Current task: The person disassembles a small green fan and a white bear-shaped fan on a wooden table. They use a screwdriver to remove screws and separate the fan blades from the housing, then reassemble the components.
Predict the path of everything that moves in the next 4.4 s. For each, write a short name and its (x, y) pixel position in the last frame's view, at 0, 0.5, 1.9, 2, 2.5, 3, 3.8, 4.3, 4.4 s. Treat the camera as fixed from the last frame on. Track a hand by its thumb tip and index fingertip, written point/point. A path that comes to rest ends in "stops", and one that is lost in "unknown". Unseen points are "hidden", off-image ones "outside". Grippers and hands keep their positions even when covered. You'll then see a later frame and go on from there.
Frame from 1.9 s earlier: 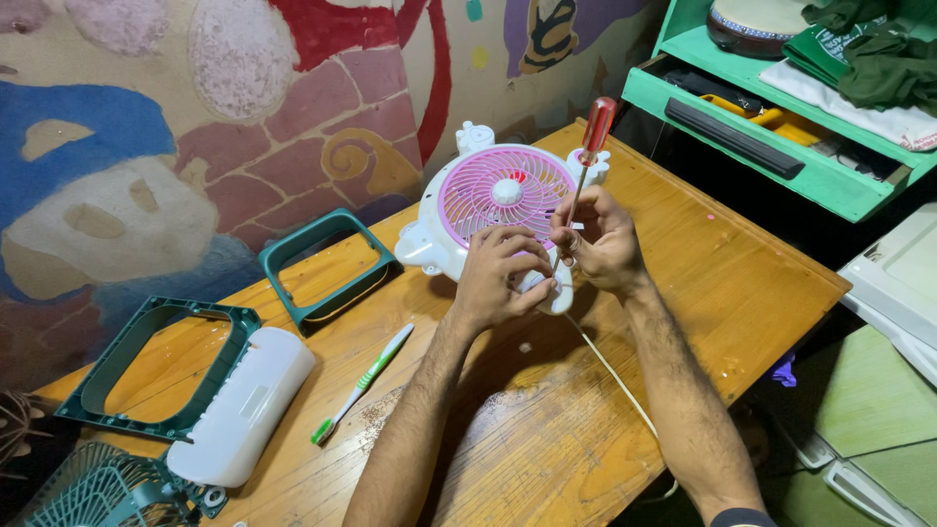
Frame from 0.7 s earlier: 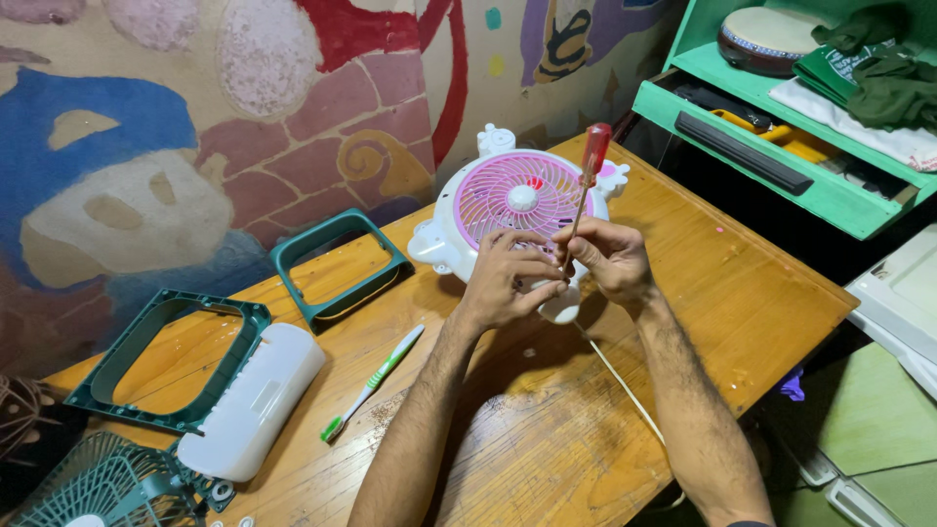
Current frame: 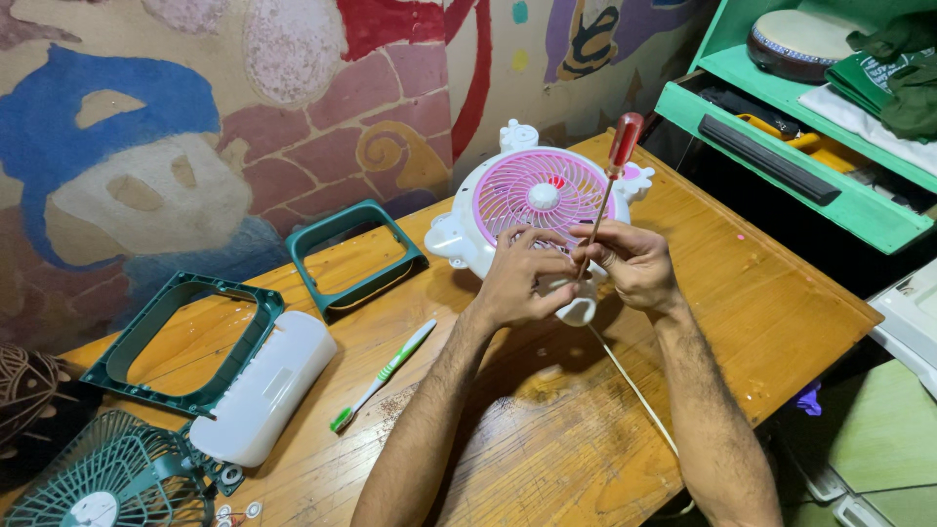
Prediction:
red-handled screwdriver: (606, 193) (604, 190) (612, 196) (609, 197) (603, 208) (606, 195) (707, 172) (644, 218) (637, 224)
right hand: (587, 249)/(577, 233) (579, 261)/(582, 242) (587, 255)/(580, 255) (585, 254)/(575, 259) (585, 266)/(580, 258) (581, 261)/(573, 254) (688, 193)/(687, 194) (636, 237)/(641, 240) (632, 239)/(639, 241)

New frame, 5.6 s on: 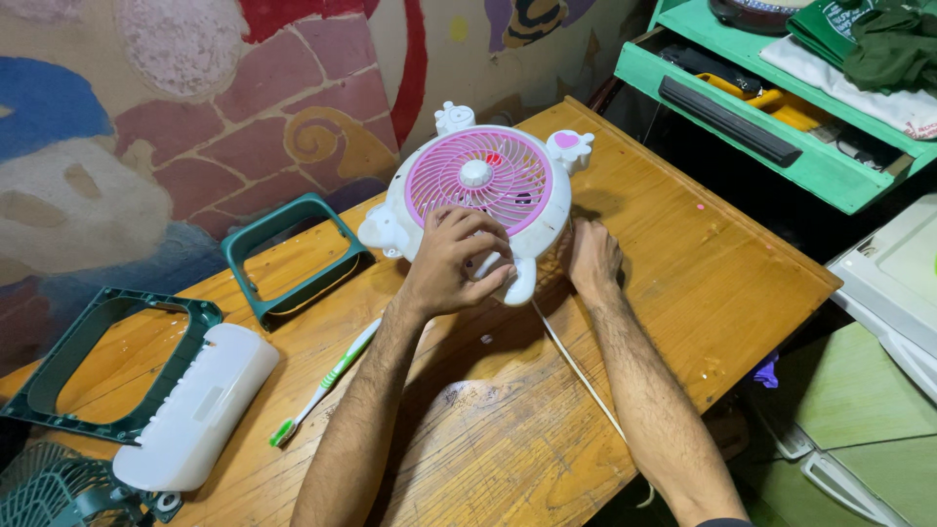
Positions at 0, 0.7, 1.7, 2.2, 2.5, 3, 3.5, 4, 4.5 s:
red-handled screwdriver: (570, 234) (567, 257) stops
left hand: (510, 270)/(503, 261) (499, 245)/(493, 235) (478, 205)/(455, 163) stops
right hand: (568, 239)/(576, 232) (599, 185)/(605, 188) (458, 184)/(472, 154) (477, 184)/(452, 163) (455, 187)/(462, 155) (468, 183)/(454, 160) (456, 182)/(467, 149) (474, 183)/(452, 157) (467, 182)/(459, 153)

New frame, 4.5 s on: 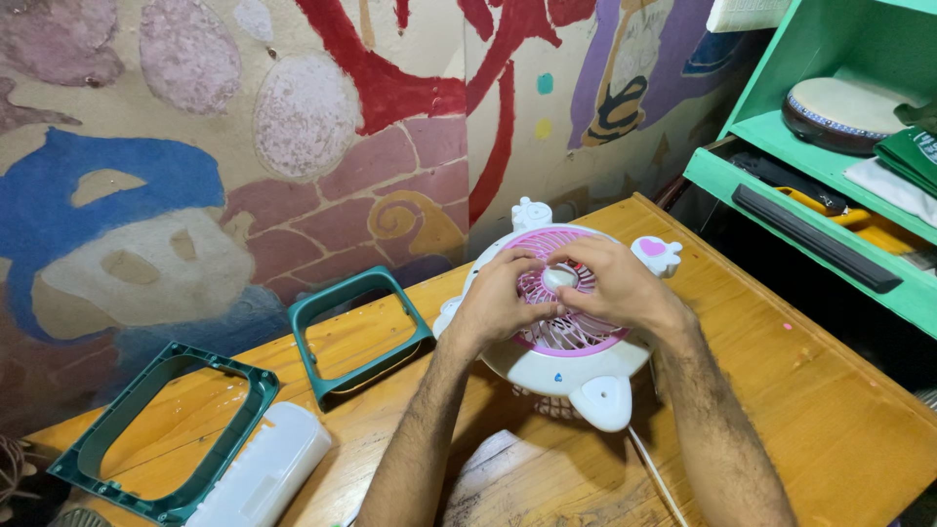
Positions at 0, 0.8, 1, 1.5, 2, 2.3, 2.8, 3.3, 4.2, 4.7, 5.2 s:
round white fan cap: (559, 275) (559, 277) (559, 277) (559, 278) (564, 260) (579, 253) (586, 258) (581, 256) (532, 295) (445, 406) (432, 399)
white plastic fan base: (263, 471) (263, 471) (263, 471) (263, 471) (263, 471) (263, 471) (263, 471) (263, 471) (263, 471) (263, 471) (258, 504)
left hand: (561, 315)/(539, 264) (561, 315)/(541, 263) (558, 312)/(541, 263) (560, 318)/(539, 265) (562, 316)/(538, 264) (559, 294)/(549, 257) (557, 287)/(563, 264) (562, 291)/(563, 268) (491, 363)/(496, 341) (387, 434)/(385, 405) (320, 465)/(319, 438)
right hand: (559, 292)/(552, 262) (564, 294)/(549, 263) (553, 291)/(548, 256) (565, 291)/(545, 257) (561, 272)/(559, 243) (574, 263)/(571, 233) (583, 265)/(578, 239) (582, 258)/(580, 241) (530, 304)/(533, 282) (440, 420)/(435, 401) (425, 408)/(422, 397)

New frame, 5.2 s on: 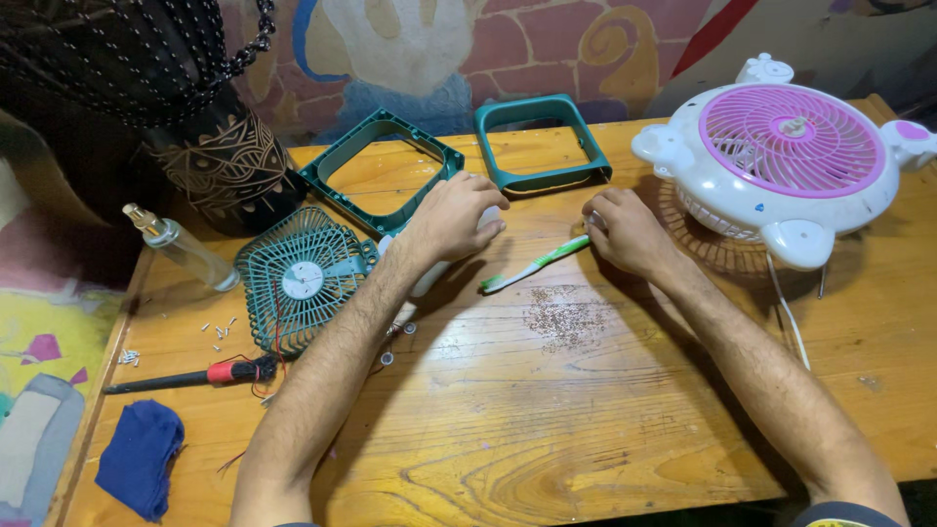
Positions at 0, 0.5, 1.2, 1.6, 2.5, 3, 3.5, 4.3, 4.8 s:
round white fan cap: (597, 220) (597, 206) hidden hidden (604, 201) stops
white plastic fan base: (436, 249) (444, 230) (442, 224) (442, 224) (430, 237) (435, 231) (433, 217) (420, 216) (420, 216)
rounded teal green fan frame: (542, 143) (542, 143) (526, 136) (519, 135) (501, 136) (512, 138) stops
green and white toothbrush: (539, 263) (539, 263) (539, 263) (539, 263) (539, 263) (539, 263) (539, 263) (536, 262) (375, 303)
left hand: (499, 228)/(501, 209) (474, 212)/(476, 185) (380, 210)/(396, 201) (362, 208)/(376, 204) (439, 225)/(405, 183) (445, 246)/(437, 183) (433, 237)/(433, 179) (478, 297)/(480, 270) (318, 305)/(297, 313)
right hand: (589, 224)/(589, 215) (580, 212)/(587, 205) (537, 174)/(530, 165) (533, 174)/(523, 165) (509, 180)/(501, 168) (518, 178)/(507, 169) (515, 184)/(505, 169) (558, 258)/(544, 248) (406, 300)/(396, 277)

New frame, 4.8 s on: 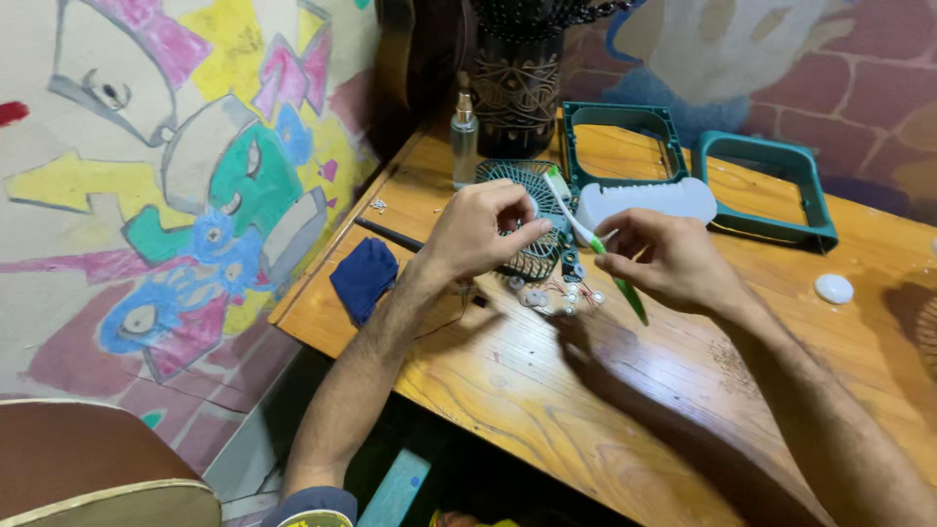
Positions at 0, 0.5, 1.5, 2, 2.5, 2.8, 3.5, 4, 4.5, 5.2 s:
green and white toothbrush: (596, 244) (407, 195) (419, 187) (416, 185) (412, 195) (410, 202) (410, 202) hidden hidden hidden
left hand: (545, 226)/(523, 226) (402, 187)/(406, 188) (422, 181)/(411, 172) (426, 175)/(405, 171) (475, 138)/(463, 140) (608, 213)/(592, 209) (851, 427)/(854, 410) outside outside outside
right hand: (602, 263)/(602, 242) (406, 206)/(417, 200) (427, 190)/(433, 183) (432, 183)/(442, 173) (507, 187)/(513, 174) (620, 237)/(626, 227) (925, 455)/outside outside outside outside

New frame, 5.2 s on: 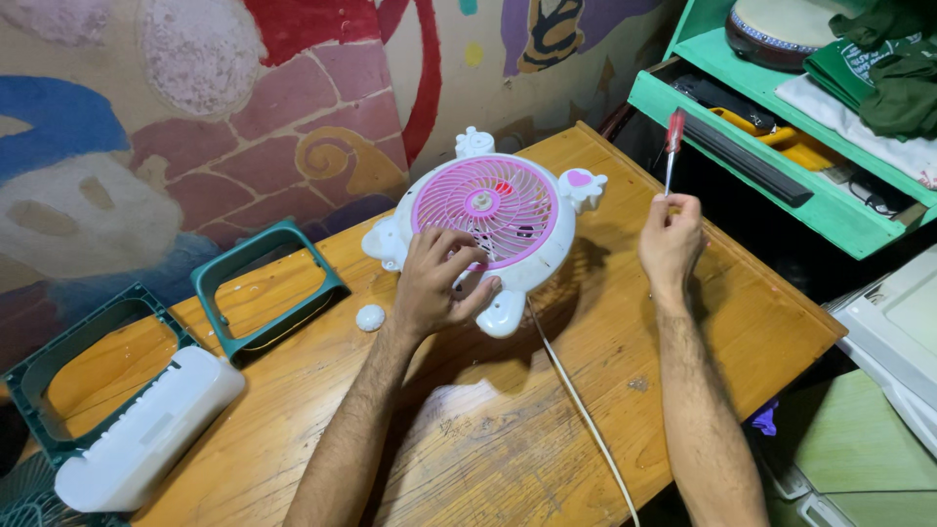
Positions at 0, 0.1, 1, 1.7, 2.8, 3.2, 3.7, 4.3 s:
red-handled screwdriver: (669, 173) (683, 166) (536, 179) (524, 159) (505, 72) (535, 104) (515, 148) (527, 168)
white and pink bear-shaped fan: (483, 220) (485, 222) (495, 229) (497, 227) (495, 240) (490, 232) (486, 230) (504, 235)
left hand: (494, 281)/(479, 267) (496, 285)/(481, 272) (489, 305)/(475, 274) (500, 297)/(473, 275) (484, 218)/(479, 199) (479, 214)/(454, 178) (471, 221)/(420, 173) (439, 283)/(369, 268)
right hand: (660, 197)/(665, 206) (675, 181)/(673, 190) (541, 196)/(528, 199) (530, 183)/(529, 178) (511, 92)/(500, 70) (543, 107)/(525, 99) (514, 173)/(526, 172) (532, 183)/(550, 178)

